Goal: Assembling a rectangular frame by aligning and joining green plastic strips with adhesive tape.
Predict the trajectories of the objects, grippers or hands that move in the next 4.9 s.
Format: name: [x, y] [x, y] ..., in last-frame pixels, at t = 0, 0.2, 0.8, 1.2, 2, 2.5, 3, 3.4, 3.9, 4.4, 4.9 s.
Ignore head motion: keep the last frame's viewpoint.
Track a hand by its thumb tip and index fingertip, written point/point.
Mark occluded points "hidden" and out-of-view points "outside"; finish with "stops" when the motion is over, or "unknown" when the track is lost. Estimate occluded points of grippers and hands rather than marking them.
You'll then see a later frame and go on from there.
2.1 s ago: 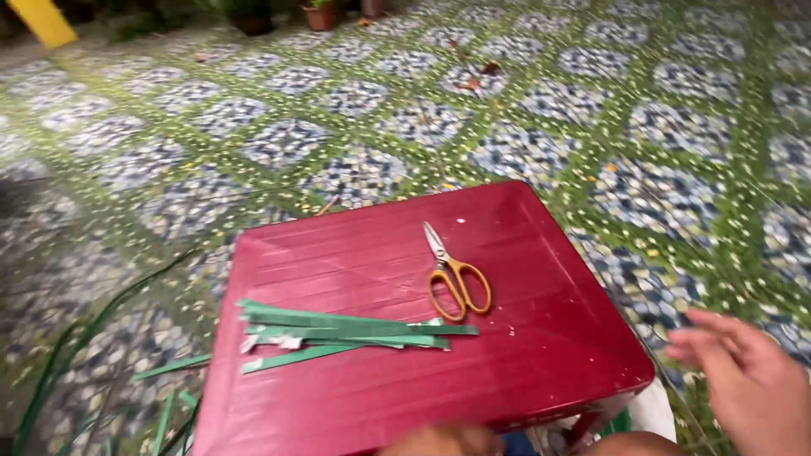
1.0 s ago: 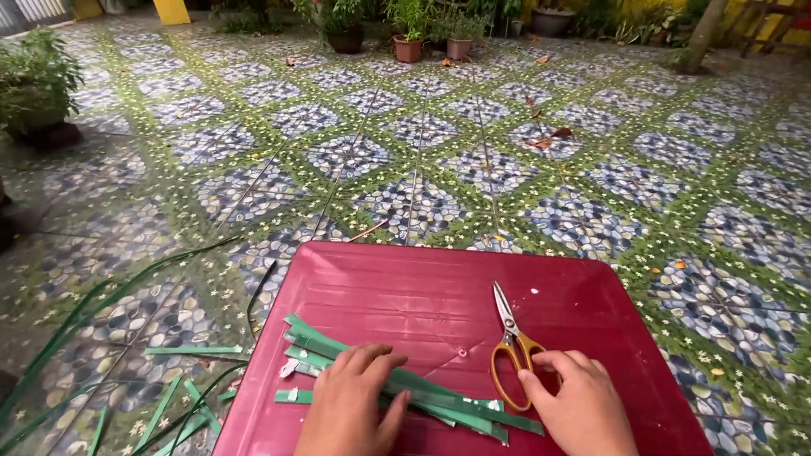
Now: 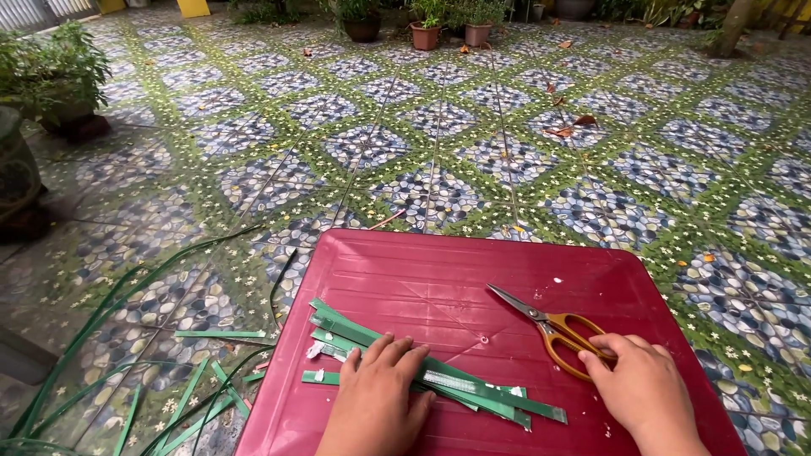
green plastic strip: hidden hidden hidden [442, 381] [470, 385] [480, 378] [533, 348] [569, 363] [617, 379] [627, 383] [634, 390]
bundle of green plastic strips: [428, 376] [428, 376] [428, 374] [423, 379] [426, 392] [424, 394] [379, 397] stops
white tape scrap: hidden hidden hidden hidden hidden hidden [401, 338] [432, 351] [470, 382] [463, 391] [466, 394]
left hand: [429, 398]/[426, 348] [427, 399]/[424, 354] [421, 396]/[425, 353] [417, 389]/[424, 368] [421, 390]/[426, 381] [419, 384]/[419, 374] [426, 351]/[414, 346] [430, 356]/[453, 348] [476, 391]/[474, 384] [474, 395]/[465, 397] [467, 393]/[467, 398]
right hand: [584, 353]/[593, 344] [588, 352]/[594, 342] [599, 352]/[602, 338] [540, 372]/[536, 355] [538, 391]/[525, 367] [550, 389]/[541, 380] [616, 344]/[596, 337] [560, 362]/[537, 352] [510, 387]/[493, 379] [500, 389]/[480, 404] [503, 389]/[487, 413]

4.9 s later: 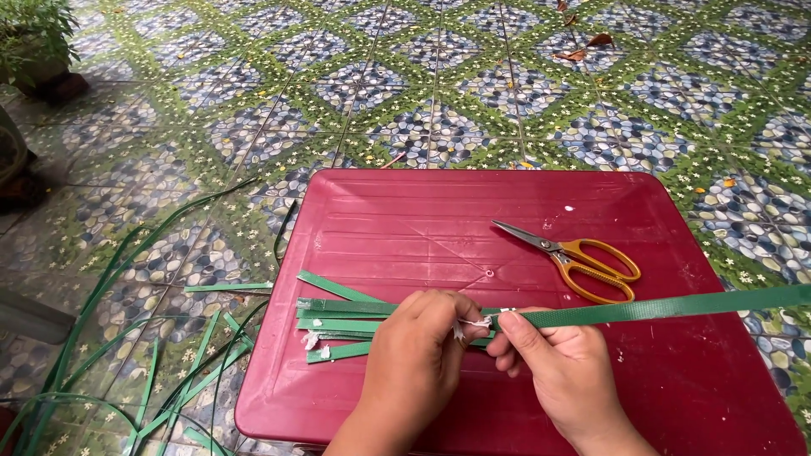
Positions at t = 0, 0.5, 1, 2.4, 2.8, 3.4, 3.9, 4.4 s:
green plastic strip: [653, 309] [648, 329] [648, 335] [650, 298] [624, 313] [570, 296] [481, 368] [488, 365]
white tape scrap: [469, 326] [474, 323] [482, 323] [480, 381] [474, 371] stops
left hand: [468, 323]/[468, 328] [464, 321]/[461, 325] [468, 321]/[465, 329] [483, 365]/[476, 355] [484, 329]/[479, 347] [421, 330]/[426, 341] [460, 310]/[448, 317] [442, 294]/[462, 307]
right hand: [507, 317]/[491, 343] [497, 324]/[482, 339] [502, 319]/[486, 345] [531, 304]/[516, 316] [501, 322]/[487, 349] [571, 285]/[540, 291] [473, 392]/[490, 438] [478, 382]/[505, 429]

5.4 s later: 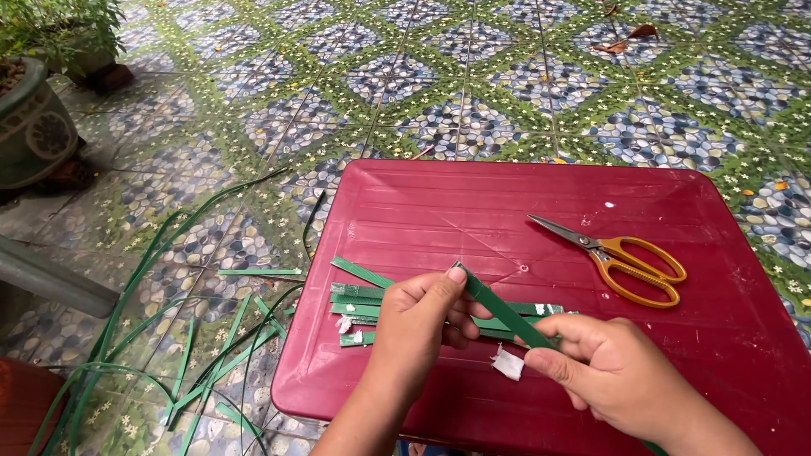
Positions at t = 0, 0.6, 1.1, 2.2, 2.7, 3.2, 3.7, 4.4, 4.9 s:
green plastic strip: [539, 339] [570, 361] [562, 383] [673, 332] [636, 314] stops
green plastic strip with white residue: [378, 294] [378, 294] [378, 294] [378, 294] [378, 294] [378, 294] [454, 301] [403, 351] [400, 366]
left hand: [461, 270]/[478, 304] [506, 304]/[498, 295] [506, 307]/[509, 296] [467, 324]/[462, 299] [506, 371]/[498, 359] [511, 398]/[513, 379] [482, 323]/[472, 307] [512, 320]/[498, 324] [508, 334]/[503, 329]
right hand: [532, 356]/[515, 350] [537, 341]/[521, 346] [531, 341]/[504, 309] [618, 291]/[606, 279] [588, 293]/[573, 273] [595, 293]/[580, 276] [563, 322]/[556, 301] [548, 315]/[541, 302] [531, 329]/[532, 320]

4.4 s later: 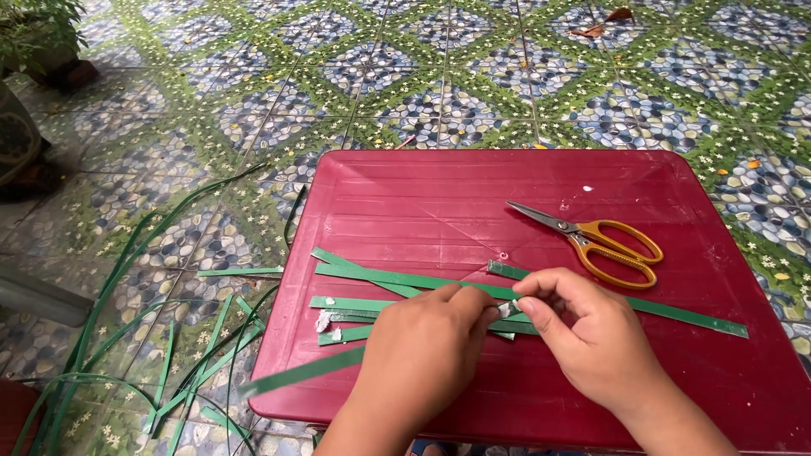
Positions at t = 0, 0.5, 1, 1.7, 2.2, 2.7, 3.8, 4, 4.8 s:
green plastic strip with white residue: [374, 351] [369, 367] [366, 371] [357, 377] [361, 372] [362, 376] [567, 388] [573, 389] [563, 379]
left hand: [489, 311]/[476, 316] [486, 325]/[481, 320] [486, 323]/[481, 320] [486, 325]/[482, 321] [485, 327]/[476, 329] [484, 329]/[477, 331] [493, 304]/[474, 266] [490, 300]/[492, 290] [480, 297]/[484, 291]
right hand: [526, 304]/[519, 291] [508, 319]/[509, 310] [503, 325]/[504, 314] [501, 324]/[502, 317] [501, 322]/[503, 318] [497, 325]/[502, 321] [511, 331]/[483, 290] [514, 327]/[488, 305] [506, 329]/[485, 321]

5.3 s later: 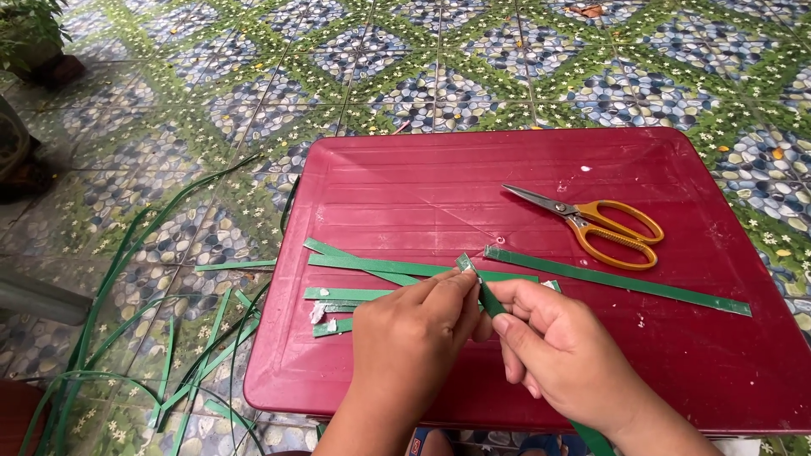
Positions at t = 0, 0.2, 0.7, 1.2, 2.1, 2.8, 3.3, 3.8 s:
green plastic strip with white residue: [545, 374] [547, 375] [551, 375] [528, 360] [520, 358] [521, 356] [558, 333] [588, 340]
left hand: [469, 280]/[467, 281] [463, 279]/[464, 296] [484, 288]/[465, 255] [460, 268]/[457, 279] [453, 260]/[459, 295] [455, 267]/[469, 277] [454, 271]/[474, 259] [491, 298]/[484, 297]
right hand: [500, 320]/[476, 296] [499, 319]/[478, 300] [503, 309]/[472, 283] [495, 311]/[469, 325] [487, 316]/[489, 360] [496, 307]/[465, 327] [500, 311]/[490, 292] [507, 310]/[496, 291]

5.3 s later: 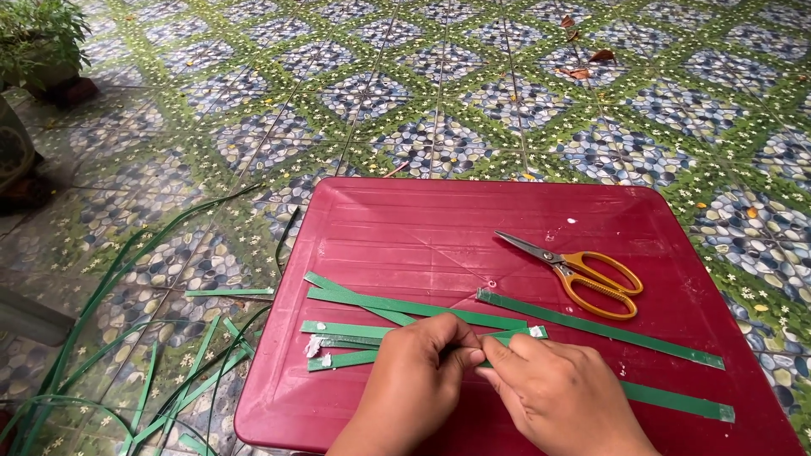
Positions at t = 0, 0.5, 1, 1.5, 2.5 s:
green plastic strip with white residue: [596, 384] [595, 385] [585, 374] [586, 378] [528, 403]
left hand: [474, 353]/[470, 359] [477, 351]/[475, 355] [470, 335]/[472, 344] [471, 333]/[475, 334] [469, 327]/[464, 329]
right hand: [494, 370]/[487, 344] [492, 371]/[484, 339] [500, 356]/[492, 329] [503, 353]/[492, 324] [488, 357]/[492, 406]

